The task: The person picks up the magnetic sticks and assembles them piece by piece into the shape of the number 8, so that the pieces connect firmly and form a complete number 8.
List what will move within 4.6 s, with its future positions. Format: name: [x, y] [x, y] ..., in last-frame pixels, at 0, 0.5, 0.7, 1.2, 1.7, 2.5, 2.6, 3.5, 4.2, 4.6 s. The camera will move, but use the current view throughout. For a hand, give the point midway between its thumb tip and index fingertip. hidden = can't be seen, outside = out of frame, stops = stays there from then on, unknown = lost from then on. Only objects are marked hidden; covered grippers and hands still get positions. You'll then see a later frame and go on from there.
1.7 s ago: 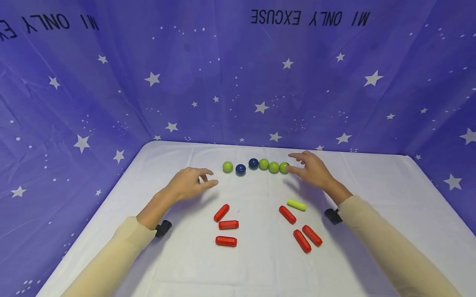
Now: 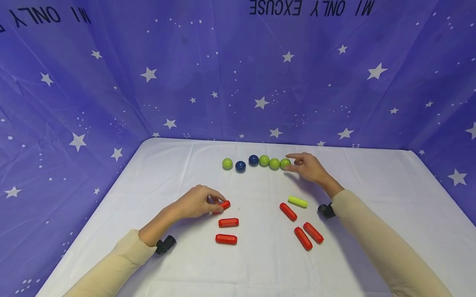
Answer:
red magnetic stick: [222, 207] [222, 207] [222, 207] [223, 206] [223, 206] [223, 205] [223, 205] [223, 205] [232, 193] [245, 189]
green magnetic ball: [285, 164] [286, 164] [286, 164] [286, 165] [284, 166] [268, 186] stops
left hand: [223, 209] [223, 209] [223, 209] [223, 209] [223, 209] [222, 208] [223, 208] [222, 208] [231, 196] [244, 191]
right hand: [285, 162] [285, 164] [285, 164] [285, 164] [283, 165] [267, 187] stops

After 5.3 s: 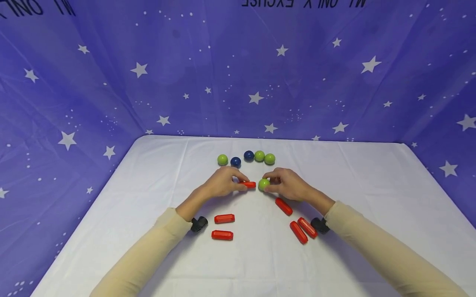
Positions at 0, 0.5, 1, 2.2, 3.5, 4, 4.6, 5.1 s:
green magnetic ball: [222, 160] [222, 160] [222, 160] [222, 160] [224, 160] [224, 160] [224, 160] [227, 173]
left hand: [247, 187] [250, 186] [249, 184] [243, 174] [222, 159] [223, 159] [224, 160] [226, 174]

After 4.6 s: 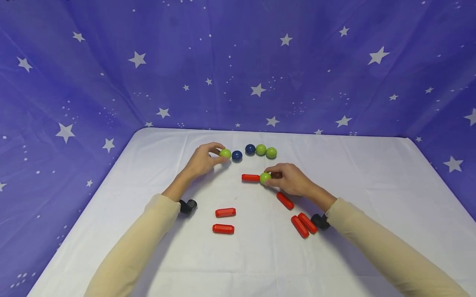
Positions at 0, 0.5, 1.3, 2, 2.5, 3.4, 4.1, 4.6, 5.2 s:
green magnetic ball: [225, 154] [228, 167] [233, 175] stops
red magnetic stick: [225, 212] [225, 212] [225, 212] [225, 212] [225, 212] [225, 212] [226, 212] [226, 212] [227, 187]
left hand: [225, 154] [227, 169] [233, 176] [235, 178] [235, 178] [223, 202] [225, 216] [225, 215] [224, 190]

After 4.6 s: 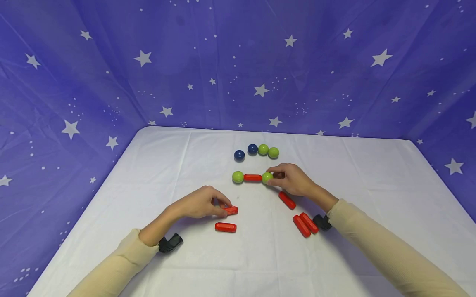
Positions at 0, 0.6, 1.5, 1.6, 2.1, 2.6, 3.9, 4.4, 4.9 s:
red magnetic stick: [228, 211] [230, 186] [232, 188] [232, 188] [235, 189] stops
left hand: [228, 214] [227, 189] [230, 188] [229, 189] [233, 187] [236, 187] [232, 181] [235, 155] [238, 155]

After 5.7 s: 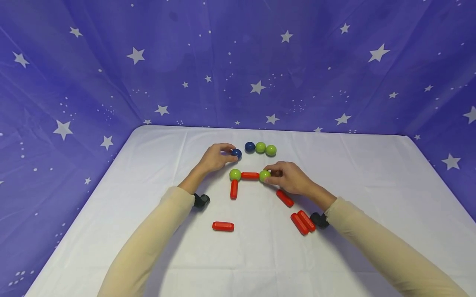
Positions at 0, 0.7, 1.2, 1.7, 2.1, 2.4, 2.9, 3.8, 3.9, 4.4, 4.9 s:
dark blue magnetic ball: [237, 154] [237, 155] [237, 156] [234, 158] [235, 170] [235, 182] [232, 201] stops
left hand: [235, 154] [235, 154] [236, 155] [233, 158] [234, 171] [235, 182] [232, 204] [233, 203] [234, 201] [237, 195] [238, 200]

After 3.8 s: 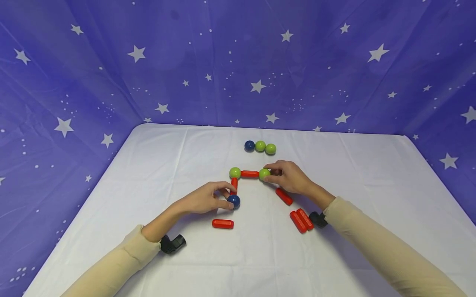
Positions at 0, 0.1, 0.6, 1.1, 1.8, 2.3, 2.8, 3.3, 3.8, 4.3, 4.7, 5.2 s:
right hand: [262, 176] [262, 176] [263, 176] [263, 176] [263, 176] [263, 175] [263, 176] [263, 175] [273, 178] [278, 200] stops

